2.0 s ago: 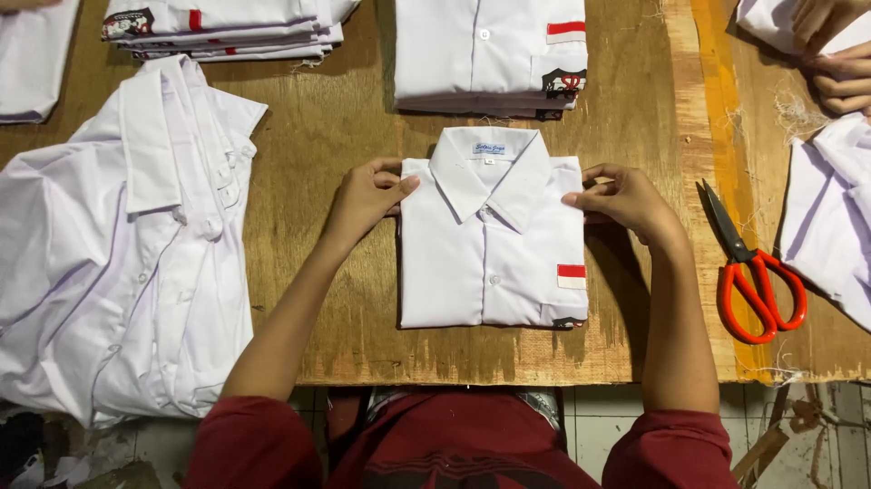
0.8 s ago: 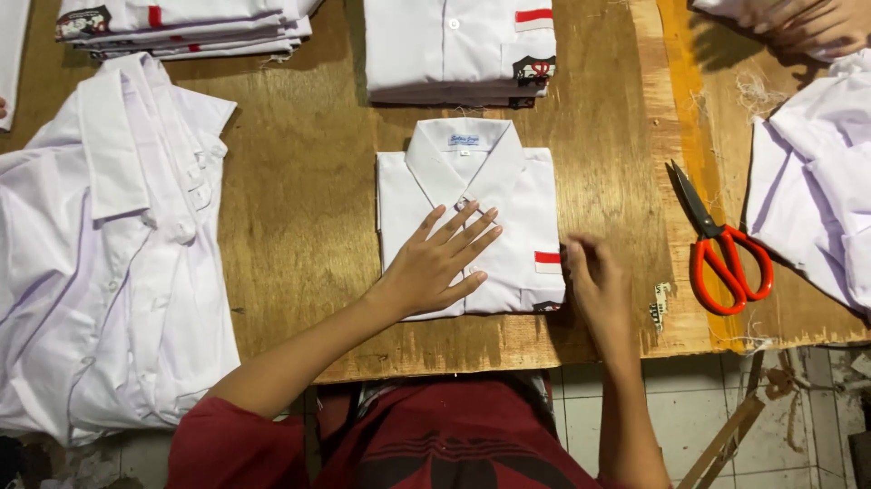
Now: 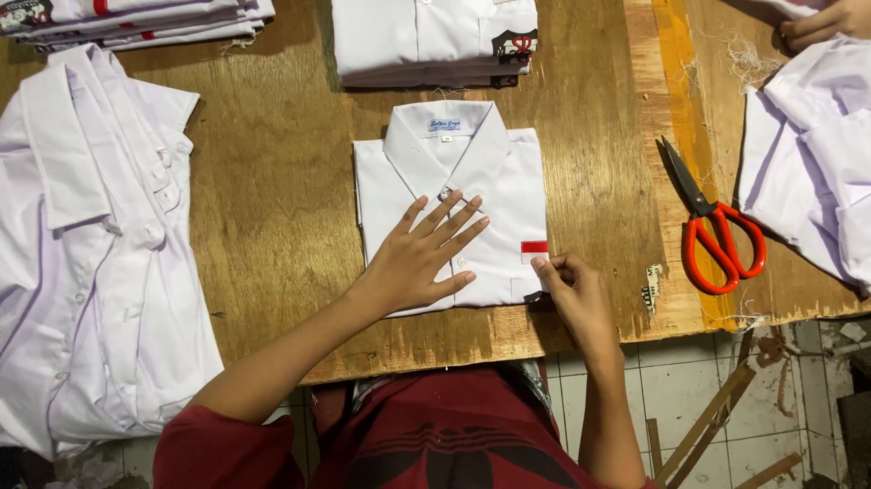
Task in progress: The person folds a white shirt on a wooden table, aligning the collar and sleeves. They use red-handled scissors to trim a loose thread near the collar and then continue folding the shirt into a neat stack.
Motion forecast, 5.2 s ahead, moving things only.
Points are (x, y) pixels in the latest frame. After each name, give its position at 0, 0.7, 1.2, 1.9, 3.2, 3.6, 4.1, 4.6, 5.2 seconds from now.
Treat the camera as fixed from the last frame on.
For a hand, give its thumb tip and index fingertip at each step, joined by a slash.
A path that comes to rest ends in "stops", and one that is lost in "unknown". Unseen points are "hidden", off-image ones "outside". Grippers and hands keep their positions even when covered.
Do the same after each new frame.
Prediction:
left hand: (474, 275)/(489, 219) (473, 277)/(488, 219) (472, 276)/(485, 222) (471, 279)/(465, 239) (470, 274)/(451, 258) (435, 208)/(442, 195) (429, 208)/(424, 156) (371, 173)/(360, 204) (378, 178)/(367, 197)
right hand: (535, 261)/(536, 274) (487, 233)/(509, 194) (533, 152)/(547, 103) (413, 153)/(427, 144) (366, 187)/(347, 153) (479, 149)/(471, 131) (530, 244)/(536, 204) (527, 181)/(537, 184) (522, 183)/(545, 203)

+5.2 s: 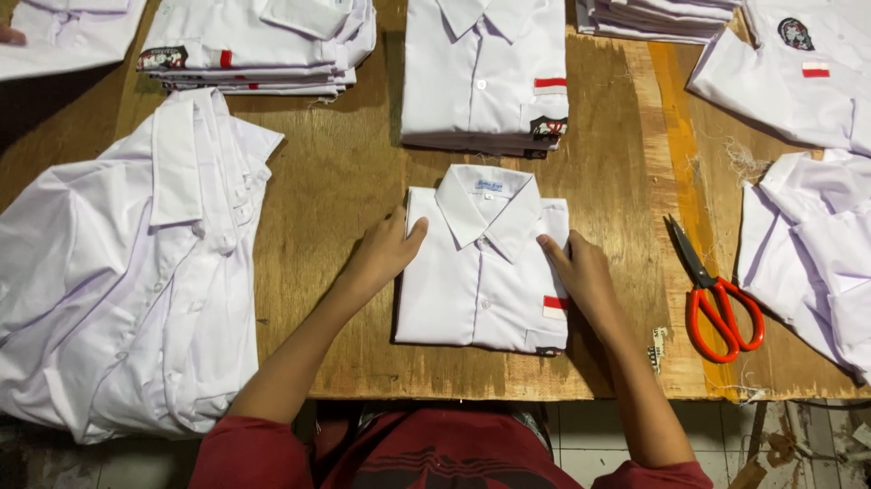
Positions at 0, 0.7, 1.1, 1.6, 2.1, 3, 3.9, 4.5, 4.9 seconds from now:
folded white shirt with flag patch: (483, 265) (485, 250) (492, 102) (490, 37) (484, 47) stops
unbuttoned white short-sleeved shirt: (125, 278) (125, 278) (125, 278) (125, 278) (125, 278) (125, 278) (173, 291) (169, 275) (158, 280)
left hand: (422, 218)/(408, 235) (407, 199)/(409, 214) (405, 41)/(406, 56) outside (458, 20)/outside (451, 256)/(451, 223) (164, 292)/(157, 280) (155, 291)/(151, 289) (231, 293)/(224, 288)
right hand: (543, 239)/(561, 259) (570, 215)/(564, 233) (588, 61)/(584, 91) outside (523, 23)/outside (487, 269)/(483, 247) (278, 234)/(272, 227) (201, 205)/(235, 202) (205, 187)/(203, 183)

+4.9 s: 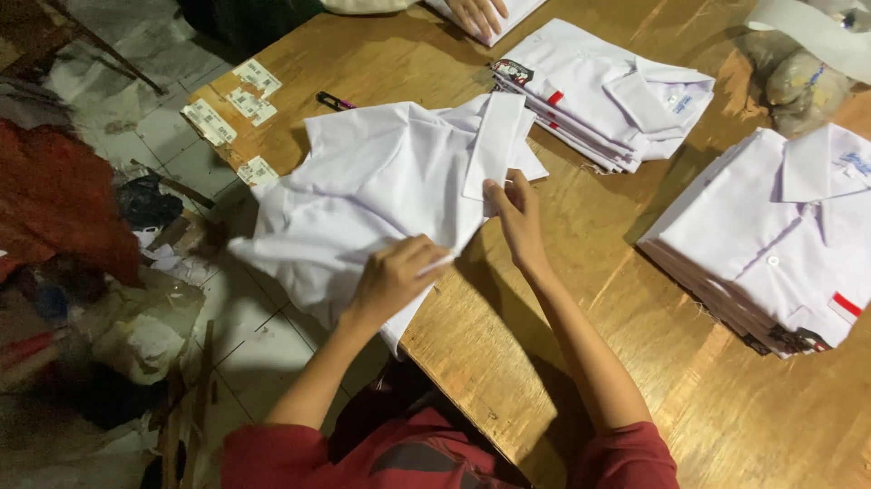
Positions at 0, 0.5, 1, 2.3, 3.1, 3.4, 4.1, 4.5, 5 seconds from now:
unbuttoned white short-sleeved shirt: (381, 204) (443, 277) (639, 417) (587, 390) (639, 428) (618, 405) (599, 404) stops
left hand: (445, 263)/(445, 258) (567, 388)/(591, 387) (609, 392)/(630, 321) (531, 255)/(538, 240) (620, 313)/(612, 277) (563, 309)/(570, 255) (568, 257)/(558, 253) (578, 285)/(588, 282) (684, 319)/(674, 290)
right hand: (490, 184)/(487, 178) (660, 266)/(660, 256) outside outside/(728, 486) outside outside outside outside outside

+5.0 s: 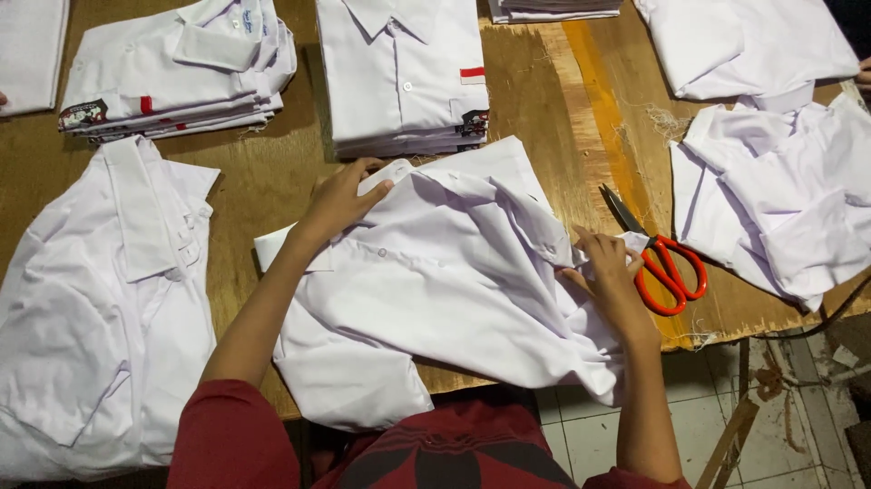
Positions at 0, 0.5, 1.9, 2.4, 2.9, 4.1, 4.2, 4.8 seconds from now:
unbuttoned white short-sleeved shirt: (449, 278) (438, 273) (437, 275) (433, 281) (437, 281) (427, 274) (430, 276) (430, 287)
left hand: (394, 179)/(380, 163) (263, 154)/(257, 162) (265, 234)/(256, 237) (282, 269)/(282, 268) (304, 215)/(294, 199) (321, 258)/(316, 259) (326, 288)/(311, 304) (299, 299)/(305, 305)
right hand: (562, 272)/(573, 227) (598, 238)/(579, 230) (606, 246)/(627, 248) (581, 253)/(611, 260) (608, 212)/(631, 206) (561, 273)/(551, 259) (536, 301)/(530, 297) (535, 337)/(535, 292)

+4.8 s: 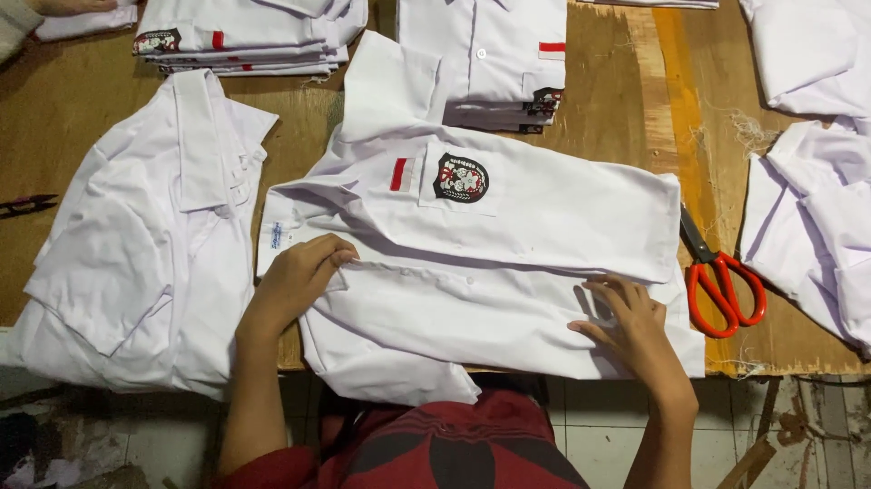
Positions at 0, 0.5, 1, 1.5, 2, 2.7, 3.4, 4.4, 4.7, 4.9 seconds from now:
unbuttoned white short-sleeved shirt: (476, 265) (473, 259) (480, 251) (479, 252) (476, 259) (471, 255) (470, 256) (470, 248) (467, 255) (468, 256)
left hand: (347, 254)/(350, 261) (352, 234)/(348, 242) (375, 216)/(364, 232) (374, 206)/(364, 226) (340, 187)/(334, 171) (333, 176)/(333, 172) (329, 176)/(329, 172) (330, 189)/(328, 186) (339, 222)/(341, 219) (337, 227)/(339, 220)
right hand: (574, 335)/(582, 289) (590, 314)/(599, 304) (553, 268)/(545, 257) (531, 265)/(531, 259) (529, 277)/(533, 273) (533, 292)/(525, 277) (533, 294)/(560, 248) (584, 269)/(588, 272) (601, 209)/(603, 206) (596, 142)/(593, 120)

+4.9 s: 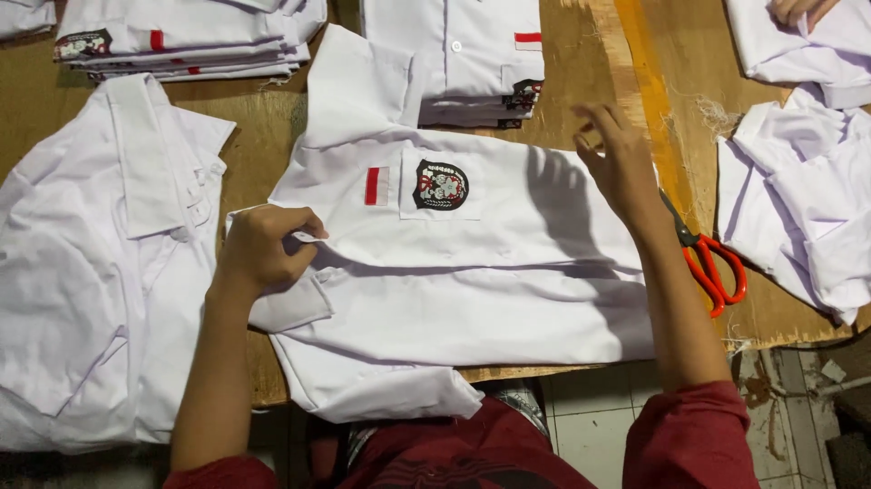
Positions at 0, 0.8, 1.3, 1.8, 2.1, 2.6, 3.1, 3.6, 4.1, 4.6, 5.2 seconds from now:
unbuttoned white short-sleeved shirt: (456, 265) (456, 270) (450, 265) (456, 270) (461, 268) (463, 269) (460, 273) (466, 271) (477, 270) (489, 266) (481, 238)
left hand: (311, 246)/(313, 238) (317, 246)/(316, 248) (259, 207)/(263, 183) (267, 225)/(291, 205) (286, 238)/(312, 209) (296, 223)/(297, 213) (334, 214)/(326, 186) (330, 222)/(327, 218) (380, 260)/(377, 208) (301, 144)/(320, 106) (410, 184)/(399, 176)
right hand: (575, 138)/(572, 115) (366, 184)/(365, 178) (369, 171)/(370, 162) (441, 96)/(462, 62) (397, 131)/(426, 97) (456, 175)/(445, 156) (435, 229)/(441, 229) (487, 211)/(445, 236) (467, 228)/(437, 227) (462, 198)/(432, 188) (460, 164)/(438, 150)

